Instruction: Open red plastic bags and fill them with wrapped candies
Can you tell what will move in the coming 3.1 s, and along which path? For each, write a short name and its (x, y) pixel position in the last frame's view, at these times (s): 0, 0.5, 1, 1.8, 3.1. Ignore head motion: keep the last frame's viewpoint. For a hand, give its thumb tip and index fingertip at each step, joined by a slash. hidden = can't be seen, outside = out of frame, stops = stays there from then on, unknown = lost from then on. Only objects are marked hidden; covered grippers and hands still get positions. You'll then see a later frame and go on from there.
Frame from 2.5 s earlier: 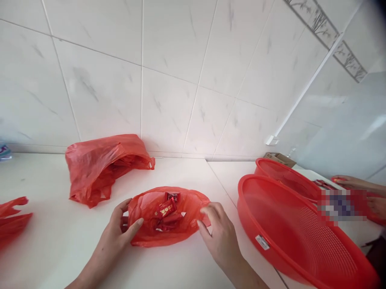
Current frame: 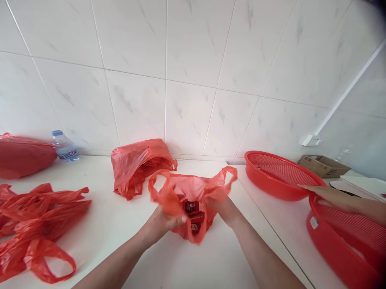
red plastic bag: (193, 205) (184, 213) (183, 226) (185, 242) (186, 240)
left hand: (188, 220)/(187, 215) (164, 197)/(168, 199) (169, 199)/(176, 199) (191, 222)/(189, 206) (183, 208)/(181, 209)
right hand: (203, 194)/(201, 189) (209, 187)/(208, 194) (195, 196)/(193, 196) (186, 197)/(185, 213) (183, 219)/(183, 200)

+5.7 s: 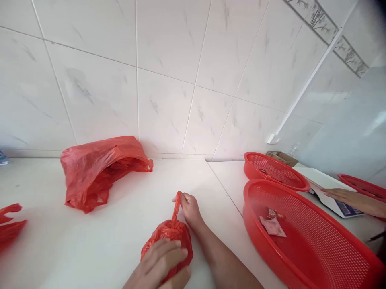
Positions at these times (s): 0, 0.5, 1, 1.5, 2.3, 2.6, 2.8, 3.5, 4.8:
red plastic bag: (169, 239) (151, 261) outside outside stops
red plastic bag: hidden hidden hidden hidden (140, 253) (166, 216) (155, 198) (164, 211) hidden
red plastic bag stuffed with bags: (103, 169) (103, 169) (103, 169) (102, 167) (90, 172) stops
right hand: (180, 193)/(173, 202) (180, 196)/(174, 202) (173, 200)/(171, 205) (93, 212)/(86, 195) (173, 208)/(170, 215) (199, 187)/(194, 193) (184, 202)/(181, 199) (194, 197)/(194, 197) unknown

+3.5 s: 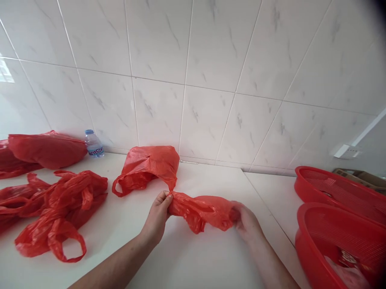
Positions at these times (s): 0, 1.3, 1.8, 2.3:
red plastic bag: (202, 212) hidden (198, 238) (195, 235)

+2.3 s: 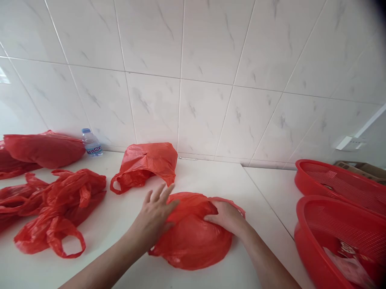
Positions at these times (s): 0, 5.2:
right hand: (208, 216)/(206, 209) (306, 225)/(290, 214)

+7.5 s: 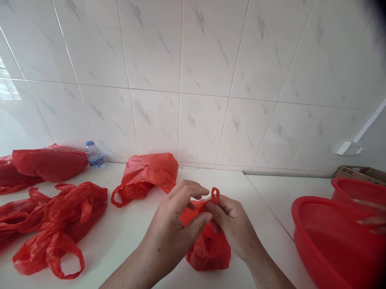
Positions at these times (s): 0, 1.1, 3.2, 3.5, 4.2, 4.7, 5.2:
red plastic bag: (207, 241) (204, 235) outside outside (2, 234) stops
red plastic bag: hidden hidden hidden hidden hidden (170, 214) (207, 212)
left hand: (203, 212)/(210, 198) (197, 207)/(198, 212) outside (41, 230)/(21, 215) (150, 201)/(157, 199) (162, 210)/(166, 200) (169, 202)/(170, 201)
right hand: (205, 207)/(203, 214) (215, 208)/(205, 197) (199, 217)/(202, 226) (200, 216)/(200, 223) (162, 207)/(171, 189) (173, 214)/(173, 199) (213, 205)/(209, 207)

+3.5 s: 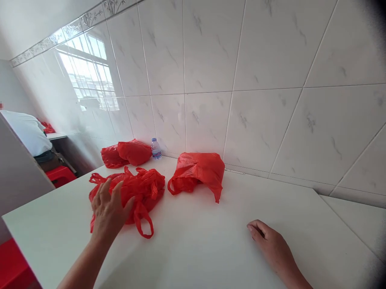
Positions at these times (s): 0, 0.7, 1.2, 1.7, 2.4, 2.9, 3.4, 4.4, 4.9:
red plastic bag: (118, 195) (128, 195) stops
red plastic bag: hidden hidden (218, 214) (263, 226) (237, 212) (262, 229) (264, 224) (248, 226) (252, 237)
left hand: (132, 195)/(125, 183) (198, 194)/(204, 195) (210, 207)/(214, 198) (216, 200)/(218, 201) (227, 208)/(227, 206) (225, 211)/(220, 212) (220, 212)/(224, 214) unknown
right hand: (251, 227)/(251, 235) (209, 204)/(217, 188) (221, 214)/(220, 199) (273, 220)/(265, 221) (292, 219)/(282, 216) (291, 221)/(286, 220) (335, 212)/(336, 206) (257, 237)/(261, 241) unknown

